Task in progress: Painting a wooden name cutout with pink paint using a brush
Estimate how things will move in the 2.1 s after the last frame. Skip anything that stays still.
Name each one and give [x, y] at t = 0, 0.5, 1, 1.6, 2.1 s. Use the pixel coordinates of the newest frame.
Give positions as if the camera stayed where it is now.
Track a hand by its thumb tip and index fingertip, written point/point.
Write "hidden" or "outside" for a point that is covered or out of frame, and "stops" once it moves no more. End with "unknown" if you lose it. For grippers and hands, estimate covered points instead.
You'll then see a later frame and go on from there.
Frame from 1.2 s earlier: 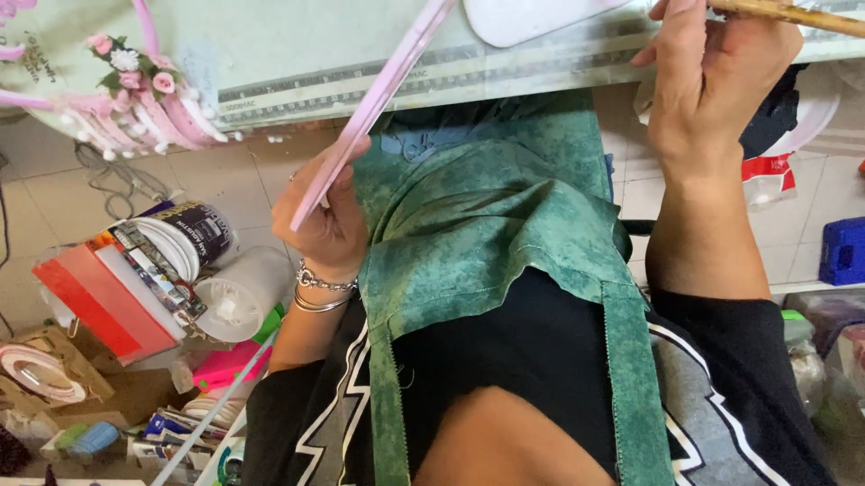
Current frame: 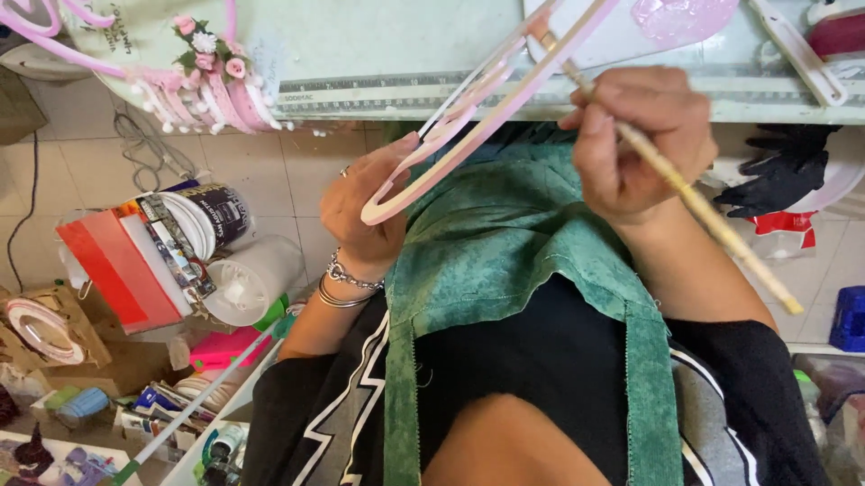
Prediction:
pink wooden name cutout hoop: [493, 97] [497, 96] [496, 97] [485, 94] [472, 92]
long wooden paintbrush: [669, 171] [661, 175] [731, 130] [703, 150] [714, 149]
right hand: [603, 104]/[587, 116] [602, 109]/[589, 109] [654, 66]/[661, 60] [629, 83]/[636, 77] [647, 85]/[659, 74]

